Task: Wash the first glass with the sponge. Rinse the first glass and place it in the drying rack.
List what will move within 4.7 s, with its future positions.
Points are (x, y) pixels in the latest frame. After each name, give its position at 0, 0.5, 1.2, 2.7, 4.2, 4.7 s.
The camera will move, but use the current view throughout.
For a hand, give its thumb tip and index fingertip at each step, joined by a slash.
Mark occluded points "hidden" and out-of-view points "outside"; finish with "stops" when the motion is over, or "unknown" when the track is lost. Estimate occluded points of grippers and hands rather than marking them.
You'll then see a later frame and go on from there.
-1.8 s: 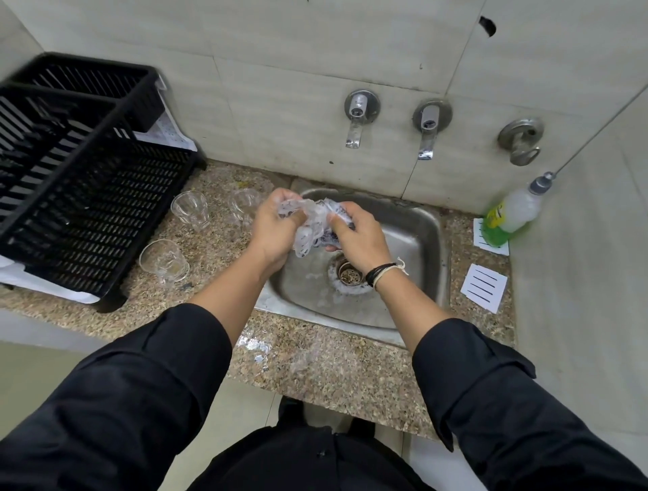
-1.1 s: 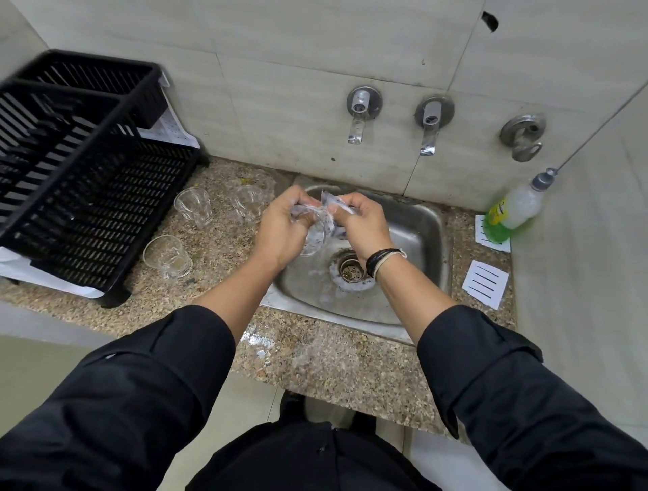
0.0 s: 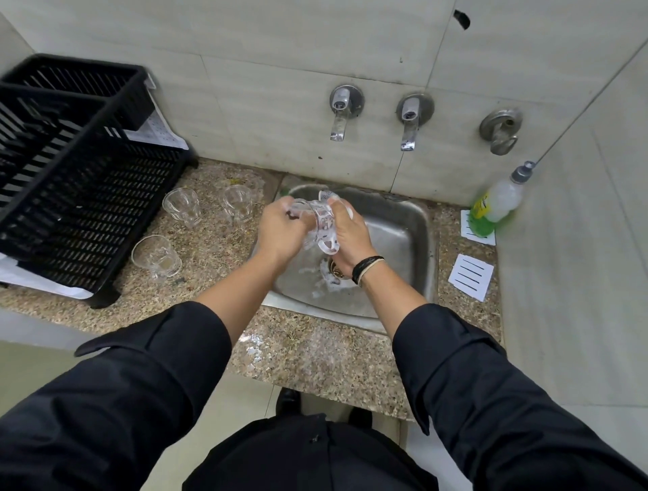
clear glass cup with handle: (314, 221) (308, 209) (310, 213) (298, 202) (383, 194) (376, 188)
dark soapy sponge: (332, 208) (332, 215) (344, 209) (311, 179) hidden (466, 259)
left hand: (310, 220)/(308, 219) (306, 215)/(307, 203) (309, 231)/(313, 225) (297, 182)/(307, 186) (385, 196)/(382, 189) (378, 186)/(374, 182)
right hand: (326, 203)/(318, 204) (332, 182)/(312, 199) (340, 190)/(331, 218) (303, 203)/(309, 204) (410, 119)/(434, 129) (414, 110)/(428, 122)

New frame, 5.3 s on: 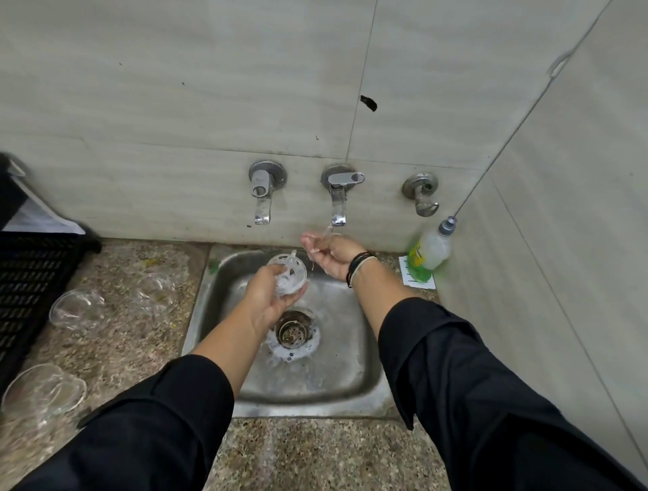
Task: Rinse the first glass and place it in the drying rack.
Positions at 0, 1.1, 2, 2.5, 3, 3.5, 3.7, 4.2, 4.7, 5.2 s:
clear glass cup with handle: (287, 274) (297, 271) (315, 258) (326, 260) (326, 255) (331, 253) (334, 255) (319, 254) (307, 251) (315, 247)
left hand: (289, 272)/(290, 266) (298, 271)/(304, 269) (315, 227)/(316, 245) (311, 242)/(324, 255) (315, 247)/(317, 248) (346, 235)/(328, 237) (335, 231)/(325, 241) (302, 227)/(311, 238) (311, 228)/(323, 235) (321, 235)/(331, 236)
right hand: (315, 248)/(307, 242) (315, 242)/(306, 232) (316, 241)/(321, 252) (317, 233)/(318, 257) (339, 234)/(337, 243) (345, 241)/(324, 242) (346, 241)/(325, 244) (332, 232)/(321, 237) (307, 265)/(310, 238) (305, 258)/(315, 249)

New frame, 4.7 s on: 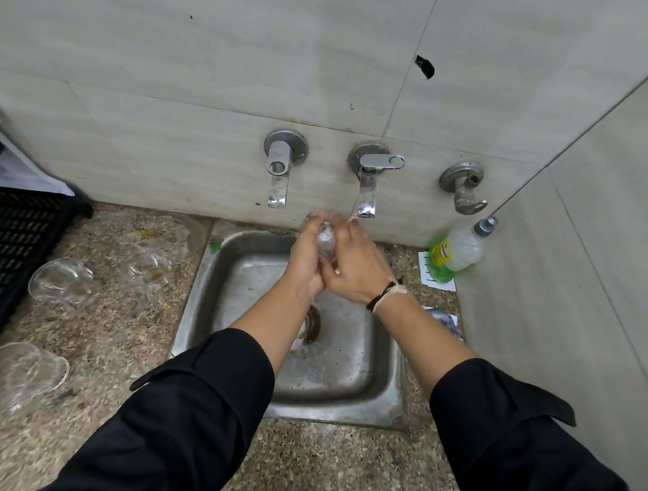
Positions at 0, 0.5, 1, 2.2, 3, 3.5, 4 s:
clear glass cup with handle: (324, 240) (333, 237) (341, 243) (325, 238) (333, 237) (335, 244) (329, 247)
left hand: (330, 215)/(343, 224) (341, 224)/(352, 226) (341, 226)/(338, 229) (317, 219)/(328, 227) (321, 224)/(327, 229) (320, 230)/(324, 239) (315, 235)/(319, 243)
right hand: (323, 258)/(328, 226) (321, 249)/(333, 239) (341, 216)/(347, 225) (332, 277)/(317, 256) (332, 290)/(320, 264) (336, 290)/(325, 261) (325, 288)/(322, 276)

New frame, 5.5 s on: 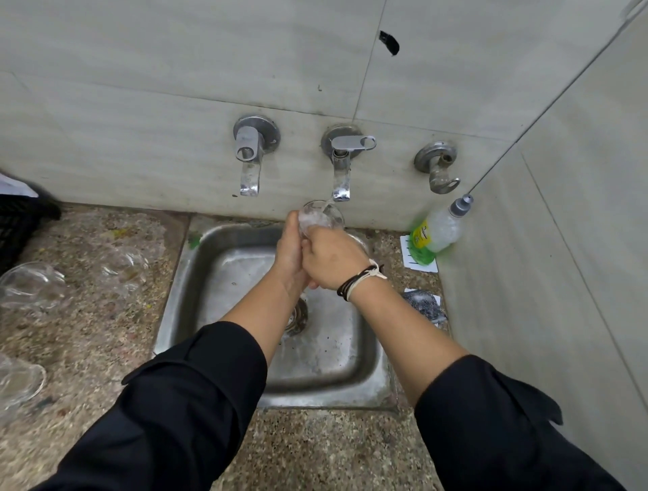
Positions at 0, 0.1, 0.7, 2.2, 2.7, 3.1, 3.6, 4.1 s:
clear glass cup with handle: (321, 220) (317, 223) (320, 221) (320, 225) (317, 226) (309, 236) (315, 240) (321, 235)
left hand: (304, 212)/(320, 226) (301, 216)/(319, 226) (304, 211)/(330, 218) (312, 215)/(329, 222) (302, 221)/(326, 224) (300, 227)/(315, 231) (310, 218)/(322, 228) (313, 211)/(324, 224)
right hand: (309, 245)/(308, 247) (303, 245)/(304, 250) (326, 243)/(318, 232) (320, 270)/(312, 245) (309, 268)/(303, 242) (313, 269)/(302, 258) (323, 270)/(312, 264) (317, 272)/(308, 259)

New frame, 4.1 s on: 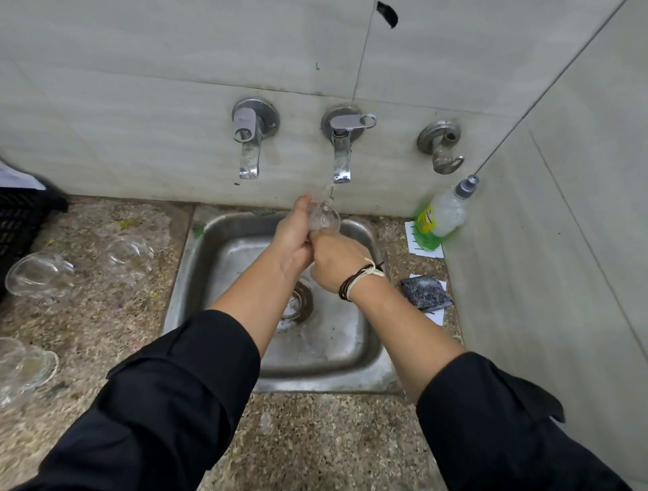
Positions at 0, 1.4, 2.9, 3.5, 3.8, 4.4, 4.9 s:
clear glass cup with handle: (323, 220) (317, 217) (328, 218) (326, 207) (327, 216) (326, 216) (320, 217)
left hand: (315, 195)/(326, 209) (308, 212)/(304, 209) (321, 212)/(325, 206) (316, 205)/(323, 200) (317, 207)/(321, 195) (319, 209)/(310, 216) (311, 220)/(322, 214)
right hand: (320, 256)/(310, 244) (331, 198)/(328, 221) (330, 217)/(325, 232) (337, 205)/(325, 212) (326, 209)/(323, 234) (330, 205)/(321, 212) (321, 192)/(316, 213)

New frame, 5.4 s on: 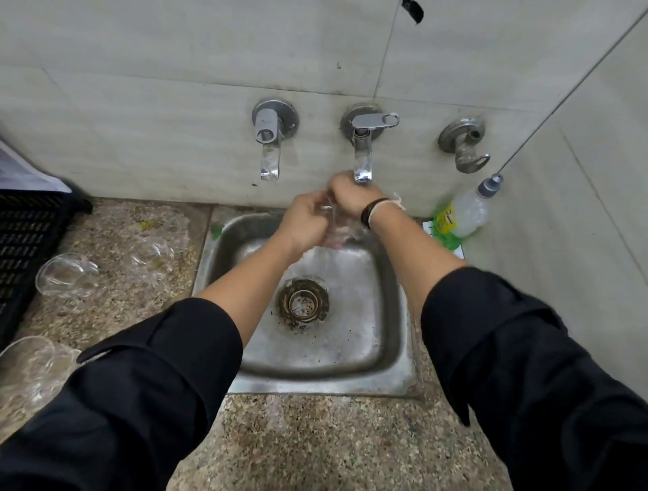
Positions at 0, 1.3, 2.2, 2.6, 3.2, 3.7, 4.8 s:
clear glass cup with handle: (340, 221) (324, 221) (341, 221) (333, 217) (321, 205) (332, 204) (343, 205)
left hand: (327, 223)/(342, 214) (325, 222)/(333, 221) (333, 225)/(345, 217) (320, 214)/(333, 211) (323, 210)/(328, 208) (320, 206)/(326, 204) (343, 198)/(342, 187)
right hand: (335, 185)/(331, 199) (319, 183)/(318, 193) (327, 173)/(326, 188) (331, 160)/(328, 176) (328, 178)/(324, 204) (348, 197)/(339, 202) (346, 208)/(337, 204)

